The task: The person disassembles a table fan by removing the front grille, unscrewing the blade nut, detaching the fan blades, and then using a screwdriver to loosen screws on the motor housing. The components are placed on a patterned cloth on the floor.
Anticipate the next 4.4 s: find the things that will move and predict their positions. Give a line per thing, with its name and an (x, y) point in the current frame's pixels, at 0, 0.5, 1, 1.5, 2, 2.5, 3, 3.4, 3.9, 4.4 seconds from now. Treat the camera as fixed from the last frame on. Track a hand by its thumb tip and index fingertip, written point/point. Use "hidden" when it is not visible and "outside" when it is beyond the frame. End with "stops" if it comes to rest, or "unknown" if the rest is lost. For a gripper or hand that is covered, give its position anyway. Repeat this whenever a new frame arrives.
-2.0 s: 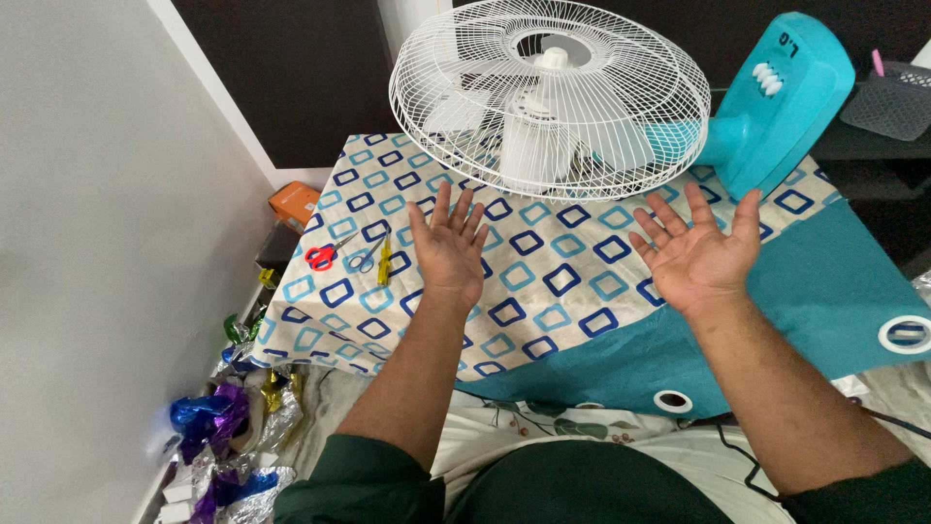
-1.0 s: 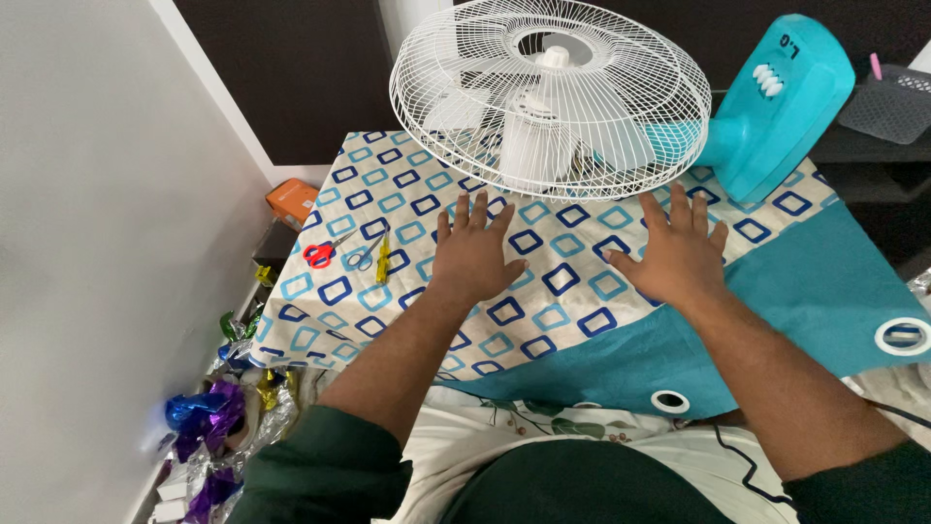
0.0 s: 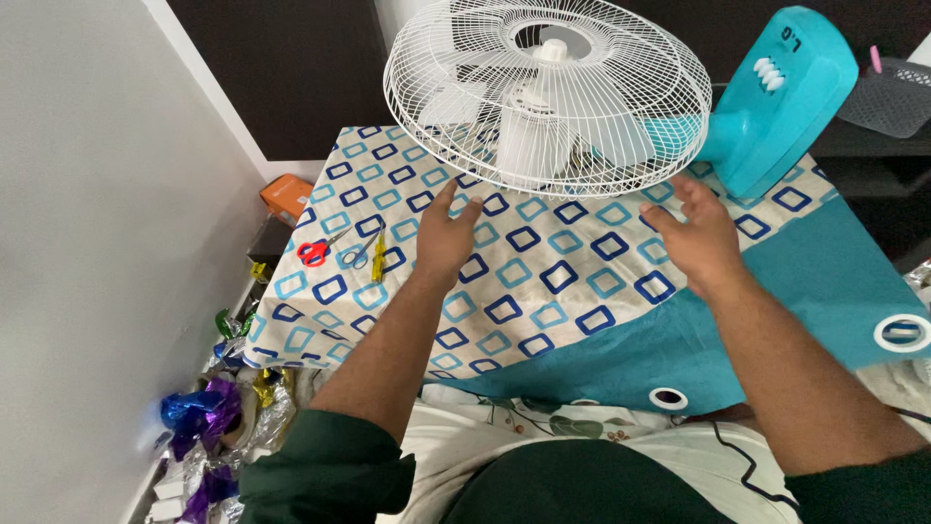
left hand: (477, 204)/(452, 186) (418, 164)/(407, 157) (377, 120)/(378, 119) (376, 54)/(390, 57) (395, 51)/(375, 55) (395, 46)/(376, 42) (401, 47)/(379, 40) (395, 44)/(384, 38) (401, 54)/(374, 49) (375, 93)/(358, 94)
right hand: (642, 209)/(672, 177) (705, 146)/(718, 141) (714, 107)/(704, 104) (715, 84)/(680, 82) (706, 82)/(677, 81) (711, 67)/(694, 76) (714, 65)/(683, 68) (701, 69)/(676, 68) (707, 70)/(708, 66) (661, 46)/(696, 1)

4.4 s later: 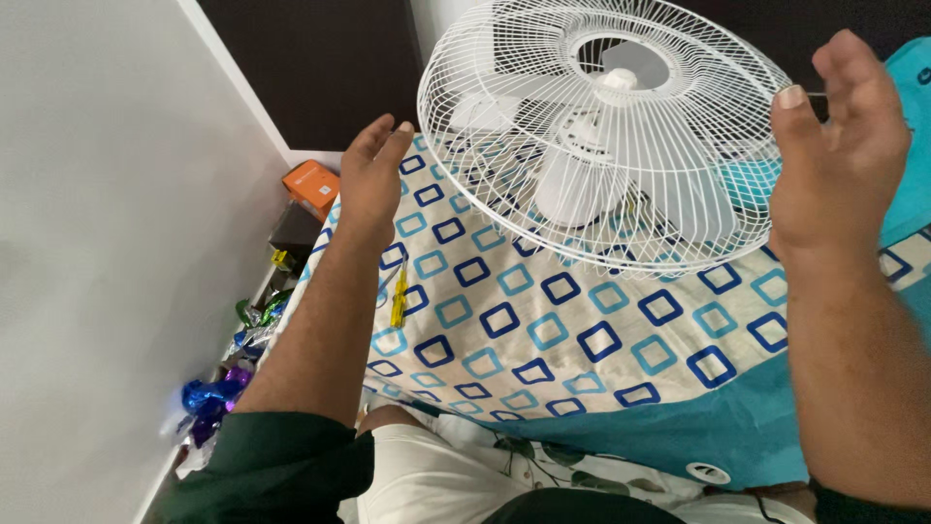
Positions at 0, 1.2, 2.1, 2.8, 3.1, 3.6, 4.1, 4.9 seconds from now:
white wire front fan grille: (611, 114) (611, 114) (611, 114) (611, 114) (607, 87) (613, 83) (611, 89) (615, 104)
yellow screwdriver: (399, 300) (399, 300) (505, 310) (746, 291) (808, 227) (683, 176) (695, 192) (816, 214)
left hand: (405, 132)/(388, 125) (387, 318)/(363, 305) (463, 337)/(458, 334) (630, 254)/(609, 212) (636, 276)/(588, 221) (634, 286)/(596, 222) (587, 235)/(630, 125) (575, 223)/(643, 133)
right hand: (779, 102)/(839, 43) (437, 349)/(425, 305) (486, 324)/(485, 314) (718, 300)/(723, 260) (781, 233)/(803, 198) (675, 191)/(679, 159) (682, 202)/(685, 162) (777, 183)/(781, 206)

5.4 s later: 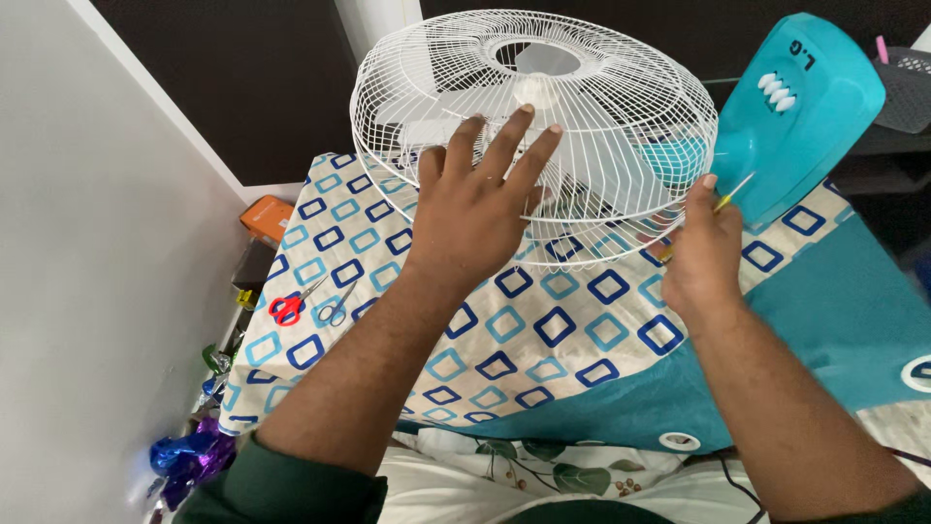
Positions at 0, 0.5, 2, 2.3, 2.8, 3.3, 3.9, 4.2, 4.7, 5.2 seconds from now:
white wire front fan grille: (535, 102) (516, 76) (309, 180) (327, 207) (344, 226) (350, 232) stops
yellow screwdriver: (723, 202) (701, 216) (548, 290) (491, 283) (479, 267) (443, 288) (393, 318) (390, 316) (400, 315) (413, 319)
red-handled scissors: (291, 306) (291, 306) (291, 306) (291, 306) (291, 306) (291, 306) (300, 339) (308, 336) (321, 344) (306, 358)
left hand: (537, 191)/(554, 130) (452, 134)/(482, 75) (241, 293)/(244, 277) (257, 309)/(276, 302) (259, 301)/(280, 304) (265, 330)/(248, 318) (339, 357)/(306, 345) (362, 361)/(313, 326) (319, 374)/(326, 351) (313, 387)/(316, 370)
right hand: (706, 176)/(677, 190) (673, 197)/(653, 197) (527, 277)/(525, 282) (467, 261)/(474, 270) (439, 262)/(468, 266) (385, 354)/(387, 303) (394, 324)/(390, 315) (391, 323)/(391, 312) (392, 318)/(394, 310) (393, 337)/(396, 315)

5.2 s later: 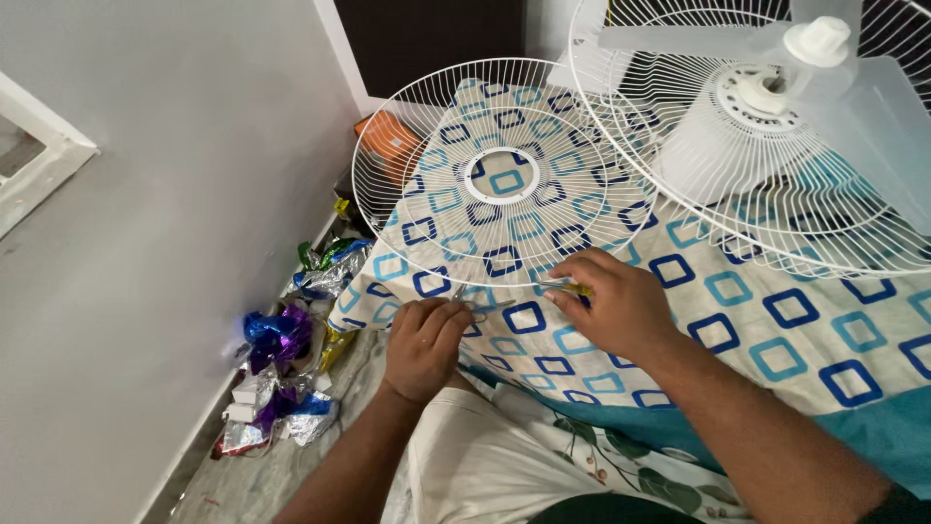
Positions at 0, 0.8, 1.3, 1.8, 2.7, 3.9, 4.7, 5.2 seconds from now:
white wire front fan grille: (502, 175) (502, 175) (502, 175) (502, 175) (502, 175) (493, 177) (491, 145) (497, 178)
yellow screwdriver: (576, 290) (768, 359) outside outside outside outside outside (920, 342)
red-handled scissors: (458, 295) (588, 422) outside outside outside outside outside outside
small blue-handled scissors: hidden (575, 402) (915, 357) outside stops
left hand: (460, 327)/(469, 311) (560, 402)/(573, 403) (904, 341)/(904, 340) outside (750, 305)/(748, 275) (561, 277)/(561, 268) (539, 236)/(544, 235) (559, 269)/(558, 269)
right hand: (549, 301)/(557, 280) (720, 364)/(735, 344) outside outside outside outside (893, 338)/(927, 326) (863, 339)/(894, 325)

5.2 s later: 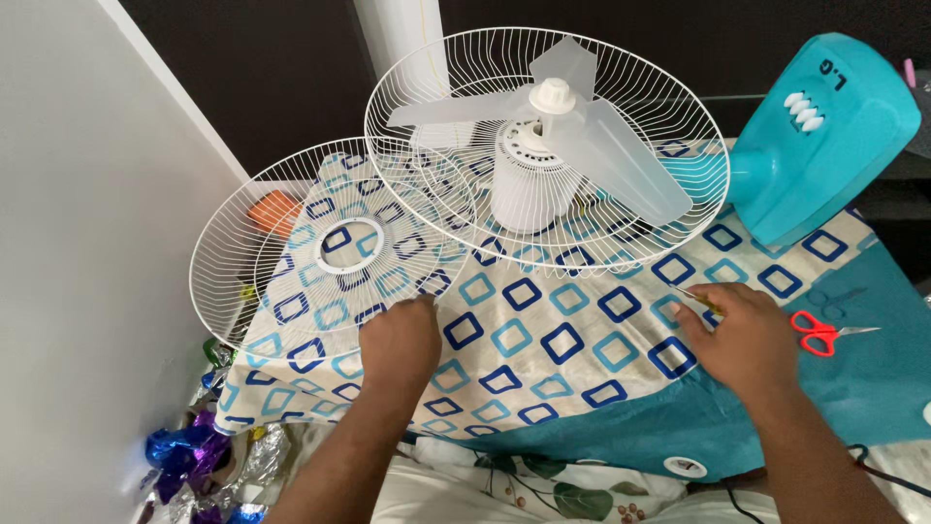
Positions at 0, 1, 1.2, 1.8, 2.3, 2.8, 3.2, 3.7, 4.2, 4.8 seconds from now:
white wire front fan grille: (345, 245) (353, 269) stops
yellow screwdriver: (707, 303) (803, 304) (809, 303) (824, 316) stops
teal and white table fan: (534, 166) (534, 166) (534, 166) (534, 166) (545, 180) (569, 184) stops
white plastic blade nut: (553, 95) (553, 95) (553, 95) (553, 95) (553, 95) (553, 95) (553, 95) (553, 95) (589, 185) (590, 185)
left hand: (425, 314)/(425, 313) (498, 348)/(477, 300) (521, 358)/(512, 312) (442, 210)/(358, 157) (441, 266)/(384, 215) (451, 297)/(406, 221) (442, 254)/(390, 218) (567, 234)/(556, 162) (576, 230)/(558, 145) (573, 234)/(564, 150)
right hand: (675, 310)/(694, 292) (788, 309)/(819, 290) (779, 283)/(814, 277) (666, 228)/(702, 173) (665, 285)/(708, 220) (642, 315)/(696, 248) (650, 319)/(687, 252) (624, 236)/(649, 208) (573, 184)/(613, 199) (574, 194)/(613, 192)

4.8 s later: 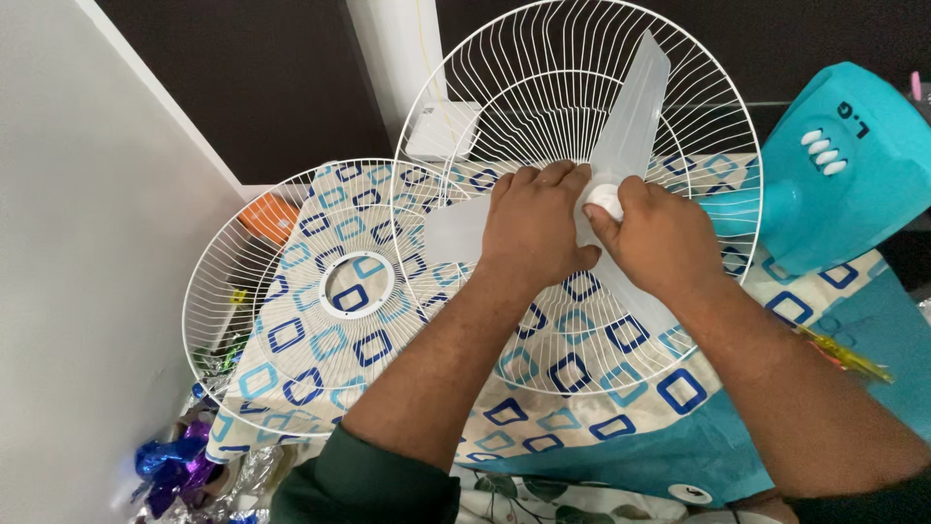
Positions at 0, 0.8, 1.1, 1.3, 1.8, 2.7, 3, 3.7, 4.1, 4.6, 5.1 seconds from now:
white plastic blade nut: (605, 202) (596, 218) (598, 206) (606, 207) (609, 217) (601, 220) (595, 231) (595, 225) (594, 226) (606, 235) (632, 243)
right hand: (590, 214)/(630, 212) (594, 229)/(629, 203) (588, 208)/(630, 211) (591, 207)/(629, 221) (593, 230)/(633, 207) (596, 234)/(632, 222) (595, 227)/(605, 197) (608, 226)/(641, 210) (595, 242)/(632, 201) (597, 241)/(635, 201) (621, 236)/(648, 210)

